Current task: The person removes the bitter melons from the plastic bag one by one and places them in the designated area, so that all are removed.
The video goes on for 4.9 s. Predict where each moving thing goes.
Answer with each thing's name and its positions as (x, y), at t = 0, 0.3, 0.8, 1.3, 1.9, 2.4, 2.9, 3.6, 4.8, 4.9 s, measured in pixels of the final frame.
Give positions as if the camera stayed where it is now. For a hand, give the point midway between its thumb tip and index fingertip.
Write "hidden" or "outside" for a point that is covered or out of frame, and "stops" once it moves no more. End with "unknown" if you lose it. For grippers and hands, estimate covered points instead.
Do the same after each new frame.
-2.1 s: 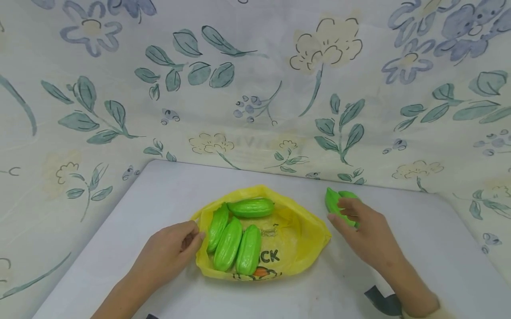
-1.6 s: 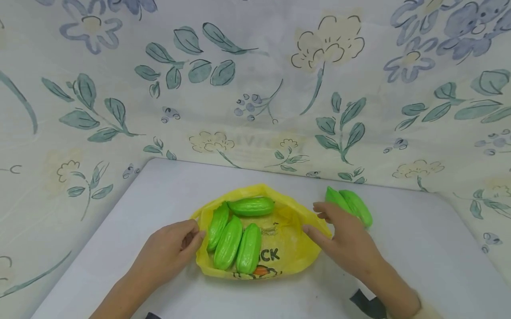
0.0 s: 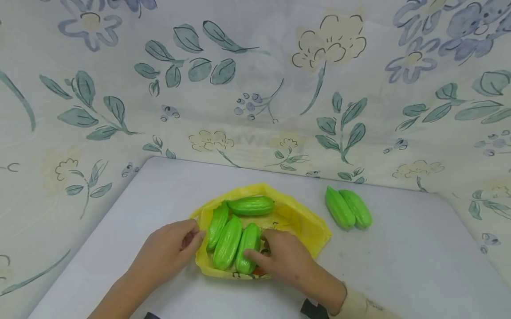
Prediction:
green bitter melon: (248, 247) (248, 248) (252, 245) (254, 243) (256, 244) (257, 244) (258, 242) (267, 239) (282, 236) (284, 236)
right hand: (239, 251) (238, 252) (243, 251) (249, 250) (251, 251) (251, 251) (253, 247) (259, 242) (275, 240) (276, 240)

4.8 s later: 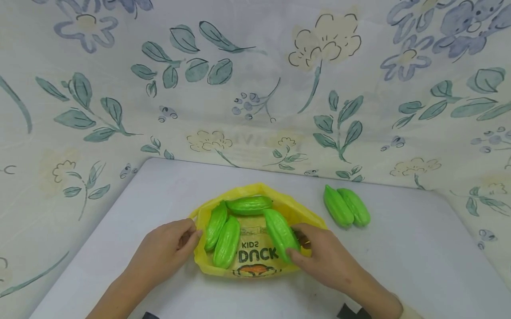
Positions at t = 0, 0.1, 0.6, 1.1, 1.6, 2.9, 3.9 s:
green bitter melon: (281, 235) (282, 235) (291, 235) (305, 237) (321, 236) (365, 225) (384, 216)
right hand: (274, 239) (275, 239) (283, 238) (297, 239) (311, 239) (356, 229) (378, 219)

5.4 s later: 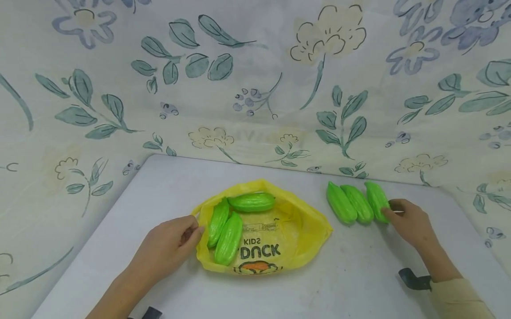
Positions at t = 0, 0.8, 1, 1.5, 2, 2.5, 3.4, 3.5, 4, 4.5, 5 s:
right hand: (372, 204) (369, 204) (369, 204) (370, 204) (370, 203) (370, 203) (369, 199) (367, 197) (347, 195) (327, 200) (304, 213)

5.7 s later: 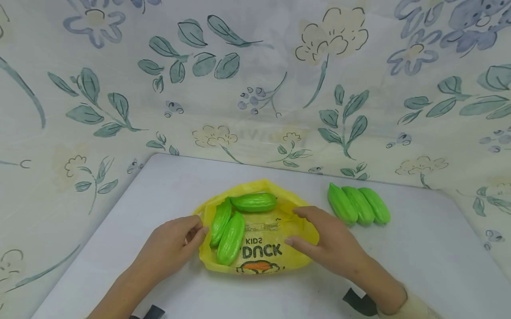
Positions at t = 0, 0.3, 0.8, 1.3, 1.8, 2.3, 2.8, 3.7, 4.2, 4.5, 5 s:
green bitter melon: (232, 239) (232, 239) (232, 239) (232, 239) (232, 239) (234, 235) (239, 234) (249, 235) (251, 231) (256, 228) (267, 227)
right hand: (276, 224) (263, 225) (245, 230) (231, 231) (226, 238) (226, 242) (234, 242) (243, 241) (245, 236) (249, 234) (261, 233)

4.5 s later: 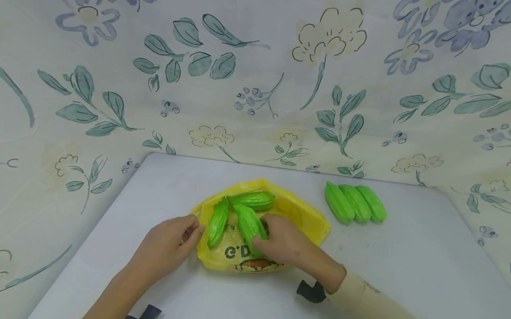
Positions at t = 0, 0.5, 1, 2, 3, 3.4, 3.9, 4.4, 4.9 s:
green bitter melon: (252, 229) (263, 228) (269, 228) (291, 232) (322, 243) (338, 246) (354, 245) (361, 248) (362, 250)
right hand: (245, 235) (257, 234) (262, 229) (282, 231) (312, 243) (327, 248) (343, 248) (350, 248) (352, 248)

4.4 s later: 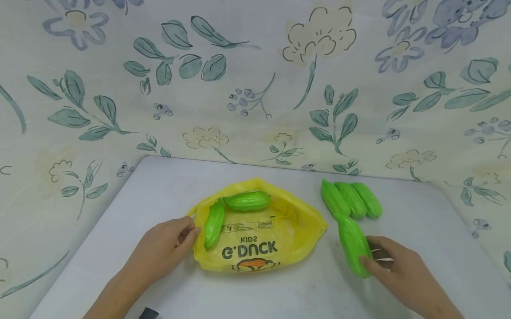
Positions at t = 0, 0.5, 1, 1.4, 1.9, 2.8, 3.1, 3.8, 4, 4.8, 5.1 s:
green bitter melon: (355, 246) (357, 247) (357, 246) (356, 245) (356, 243) (351, 244) (350, 244) (354, 242) (355, 242) (347, 239) (347, 239)
right hand: (345, 246) (347, 246) (348, 245) (347, 242) (348, 238) (346, 236) (343, 239) (346, 238) (347, 237) (330, 226) (307, 224)

